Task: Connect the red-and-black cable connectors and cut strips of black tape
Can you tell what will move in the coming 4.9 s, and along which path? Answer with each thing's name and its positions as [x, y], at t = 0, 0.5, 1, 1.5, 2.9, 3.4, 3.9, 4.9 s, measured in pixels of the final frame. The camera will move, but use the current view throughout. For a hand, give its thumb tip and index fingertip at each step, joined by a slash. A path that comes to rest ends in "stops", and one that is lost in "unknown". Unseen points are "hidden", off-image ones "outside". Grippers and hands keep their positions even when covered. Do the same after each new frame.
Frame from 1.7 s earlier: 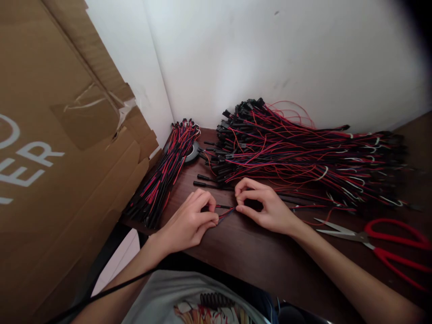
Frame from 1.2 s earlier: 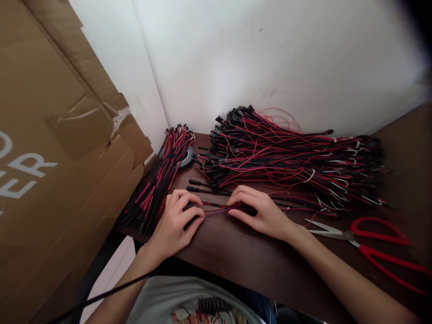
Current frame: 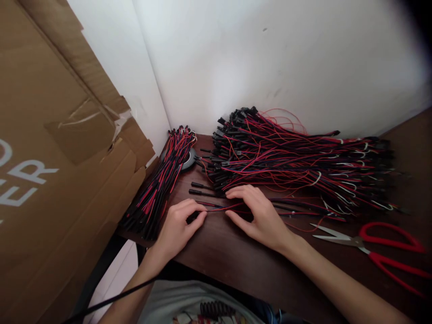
left hand: [206, 212]/[209, 215] [217, 212]/[220, 213] [214, 209]/[217, 214] [207, 210]/[212, 205] [197, 206]/[200, 204] [197, 206]/[200, 203] [202, 206]/[206, 201] [215, 205]/[219, 208]
right hand: [229, 210]/[227, 202] [224, 213]/[218, 215] [228, 211]/[226, 216] [234, 208]/[235, 216] [225, 208]/[223, 213] stops

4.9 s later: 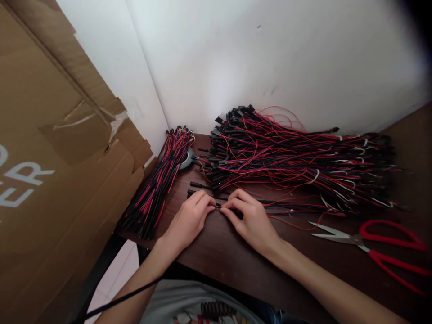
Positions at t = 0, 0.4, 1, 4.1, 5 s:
red-and-black cable with connectors: [219, 206] [218, 207] [219, 207] [239, 212] [218, 204]
strip of black tape: hidden hidden hidden [276, 218] [220, 202]
right hand: [224, 207]/[222, 212] [224, 207]/[222, 213] [225, 208]/[224, 213] [262, 221]/[263, 216] [224, 203]/[223, 198]

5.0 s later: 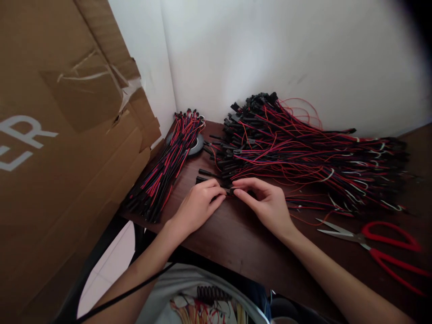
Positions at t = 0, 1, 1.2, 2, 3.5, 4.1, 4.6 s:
right hand: [235, 191]/[233, 186] [232, 194]/[231, 192] [232, 193]/[233, 192] [232, 193]/[233, 194] [238, 197]/[234, 191] [237, 194]/[237, 198] [238, 197]/[238, 200]

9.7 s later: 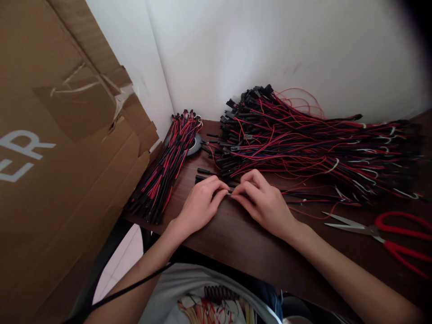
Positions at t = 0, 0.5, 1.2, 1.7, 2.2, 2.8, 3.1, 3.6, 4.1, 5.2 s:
right hand: [236, 193]/[235, 196] [235, 189]/[236, 192] [233, 189]/[236, 198] [235, 193]/[231, 193] [235, 193]/[228, 186] [232, 193]/[231, 192] [234, 191]/[231, 192] [236, 192]/[232, 189] [237, 192]/[231, 187] [236, 193]/[232, 201]

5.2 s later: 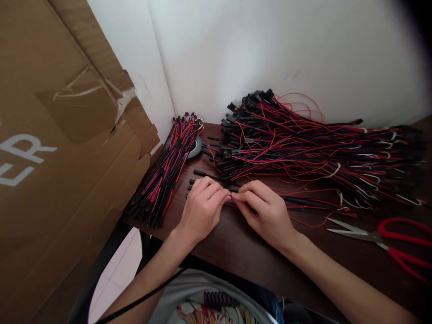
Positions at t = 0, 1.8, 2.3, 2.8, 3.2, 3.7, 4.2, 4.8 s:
red-and-black cable with connectors: [231, 195] [249, 207] [250, 207] [250, 207] [250, 207] [250, 207] [250, 207] [245, 206]
strip of black tape: [231, 193] hidden hidden hidden [220, 201] hidden hidden hidden
strip of black tape: hidden hidden hidden [317, 247] [271, 241] [258, 224] [247, 195] [252, 188]
left hand: [231, 194]/[231, 197] [226, 194]/[231, 196] [227, 194]/[231, 196] [243, 202]/[251, 203] [264, 223]/[267, 237] [254, 213]/[258, 204] [239, 187]/[252, 177] [219, 194]/[221, 193]

